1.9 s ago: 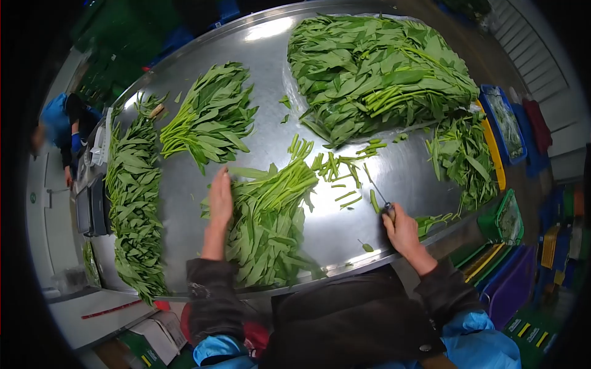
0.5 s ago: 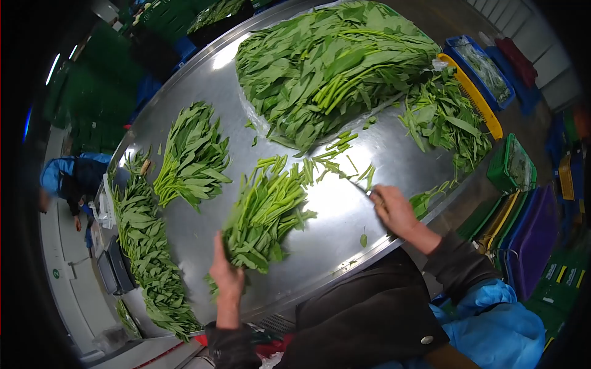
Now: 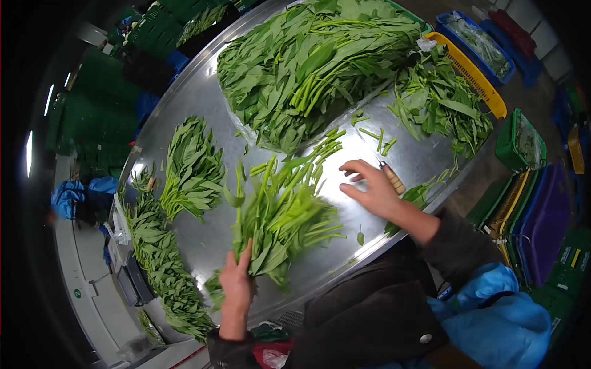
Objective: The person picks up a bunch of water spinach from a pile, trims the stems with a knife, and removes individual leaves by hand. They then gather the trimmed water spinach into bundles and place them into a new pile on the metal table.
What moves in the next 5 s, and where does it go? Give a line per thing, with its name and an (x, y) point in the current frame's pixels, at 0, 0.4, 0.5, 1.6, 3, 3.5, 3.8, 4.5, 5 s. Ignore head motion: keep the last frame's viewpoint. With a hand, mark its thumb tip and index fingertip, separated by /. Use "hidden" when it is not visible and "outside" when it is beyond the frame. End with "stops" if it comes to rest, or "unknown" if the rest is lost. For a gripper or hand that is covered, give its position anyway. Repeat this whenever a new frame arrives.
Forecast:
bunch of water spinach: (275, 221) (272, 228) (267, 239) (280, 256) (272, 272) (278, 278) (261, 272) (271, 277) (271, 272)
left hand: (244, 272)/(249, 243) (252, 265)/(226, 241) (255, 264)/(224, 247) (242, 288)/(227, 269) (234, 298)/(240, 290) (228, 311)/(231, 306) (213, 306)/(208, 300) (228, 304)/(230, 299) (227, 302)/(225, 292)
right hand: (342, 189)/(341, 172) (308, 222)/(309, 195) (319, 239)/(315, 214) (308, 216)/(302, 220) (250, 227)/(246, 215) (280, 211)/(264, 201) (348, 171)/(341, 178) (282, 235)/(282, 241) (326, 196)/(327, 205)

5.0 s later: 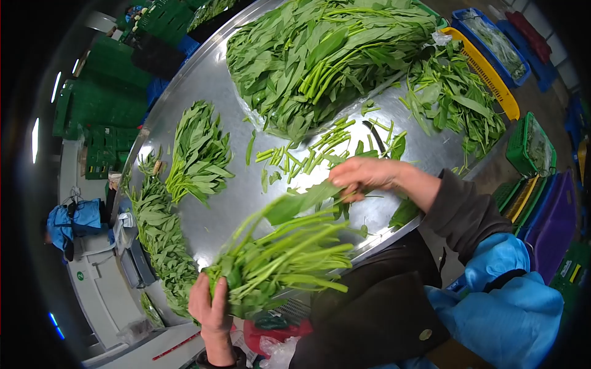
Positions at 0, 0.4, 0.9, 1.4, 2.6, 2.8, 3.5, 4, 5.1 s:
bunch of water spinach: (271, 260) (260, 254) (267, 257) (271, 256) (286, 261) (291, 262) (287, 255) (291, 258) (278, 254)
left hand: (225, 289)/(223, 279) (225, 288)/(204, 271) (242, 287)/(195, 269) (254, 286)/(212, 267) (264, 288)/(218, 263) (268, 287)/(223, 260) (255, 290)/(221, 269) (261, 288)/(225, 266) (246, 293)/(215, 271)
right hand: (331, 186)/(332, 195) (336, 177)/(331, 163) (321, 217)/(314, 214) (303, 242)/(292, 231) (327, 222)/(300, 202) (325, 253)/(316, 235) (339, 173)/(327, 187) (299, 200)/(301, 220) (339, 179)/(349, 175)

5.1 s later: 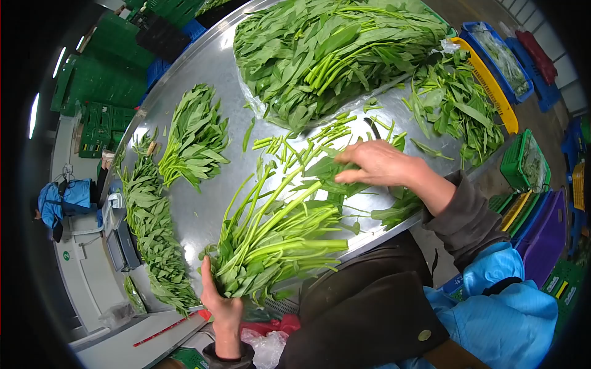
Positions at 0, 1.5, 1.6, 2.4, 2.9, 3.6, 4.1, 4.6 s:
bunch of water spinach: (270, 244) (281, 250) (277, 249) (270, 245) (272, 245) (285, 243) (282, 246) (263, 241)
left hand: (234, 281)/(203, 256) (252, 279)/(214, 256) (250, 280)/(212, 257) (247, 282)/(209, 259) (252, 280)/(213, 256) (261, 278)/(226, 240) (262, 276)/(228, 245) (241, 278)/(209, 250)
right hand: (339, 171)/(349, 168) (380, 119)/(364, 125) (365, 136)/(350, 137) (316, 217)/(319, 195) (311, 213)/(305, 206) (340, 223)/(301, 208) (319, 219)/(325, 234) (361, 142)/(365, 123)

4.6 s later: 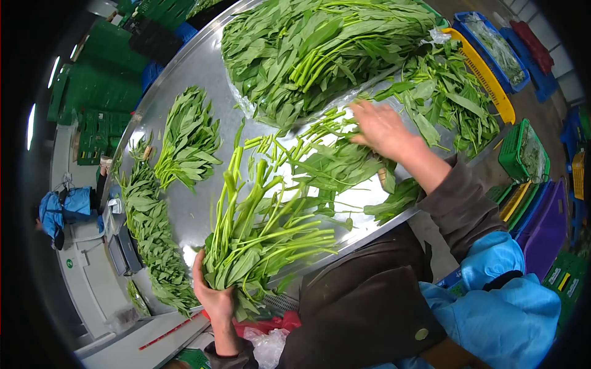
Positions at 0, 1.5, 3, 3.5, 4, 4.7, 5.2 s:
bunch of water spinach: (254, 240) (258, 238) (264, 249) (263, 249) (266, 253) (260, 259) (247, 249)
left hand: (234, 277)/(202, 250) (241, 276)/(206, 253) (240, 289)/(213, 254) (242, 284)/(213, 253) (245, 282)/(214, 256) (235, 299)/(215, 260) (233, 293)/(216, 259)
right hand: (348, 138)/(352, 118) (294, 184)/(291, 200) (286, 205)/(283, 198) (276, 153)/(288, 163) (285, 158)/(294, 167) (297, 208)/(291, 212) (298, 185)/(285, 144)

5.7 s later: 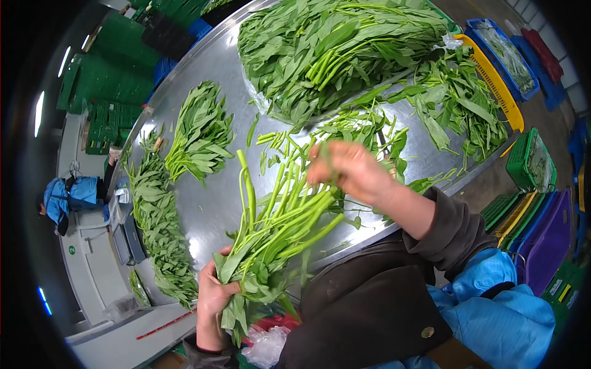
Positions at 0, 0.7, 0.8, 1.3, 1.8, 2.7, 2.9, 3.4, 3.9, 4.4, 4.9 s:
bunch of water spinach: (268, 242) (274, 241) (270, 244) (252, 250) (264, 249) (249, 255) (246, 253) (253, 253) (263, 256) (269, 257) (272, 258)
left hand: (250, 285)/(234, 248) (254, 287)/(238, 248) (249, 289)/(235, 251) (244, 289)/(235, 261) (254, 295)/(245, 266) (241, 300)/(233, 274) (243, 298)/(233, 270) (249, 299)/(241, 268) (258, 297)/(250, 269) (261, 294)/(255, 266) (267, 297)/(259, 266)
right hand: (318, 169)/(305, 167) (316, 125)/(303, 138) (331, 103)/(317, 116) (287, 222)/(289, 201) (319, 140)/(315, 151) (345, 124)/(346, 129) (324, 153)/(340, 147) (314, 142)/(315, 136) (286, 174)/(277, 168) (297, 233)/(282, 215) (299, 223)/(287, 209)

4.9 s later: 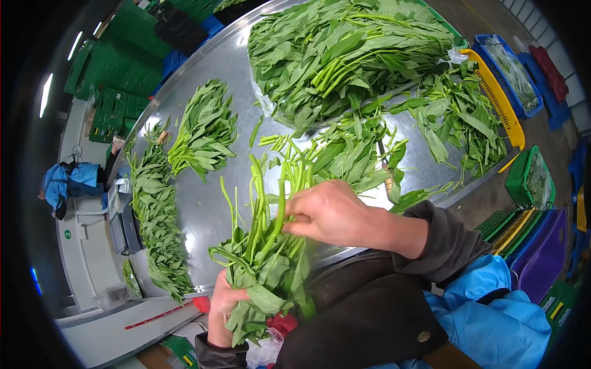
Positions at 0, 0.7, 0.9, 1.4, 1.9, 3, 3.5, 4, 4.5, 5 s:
bunch of water spinach: (266, 256) (285, 253) (291, 254) (286, 254) (220, 237) (225, 231) stops
left hand: (258, 293)/(252, 263) (265, 300)/(257, 271) (268, 301)/(261, 272) (260, 301)/(255, 269) (201, 284)/(194, 253) (206, 262)/(200, 258) (247, 252)/(231, 235) (244, 252)/(231, 235) stops
right hand: (294, 223)/(284, 209) (321, 182)/(309, 167) (292, 172)/(283, 148) (294, 140)/(287, 121) (200, 170)/(198, 151) (268, 230)/(260, 226) (258, 237)/(252, 236) (261, 239)/(257, 237) (285, 242)/(285, 241) (247, 260)/(250, 255)

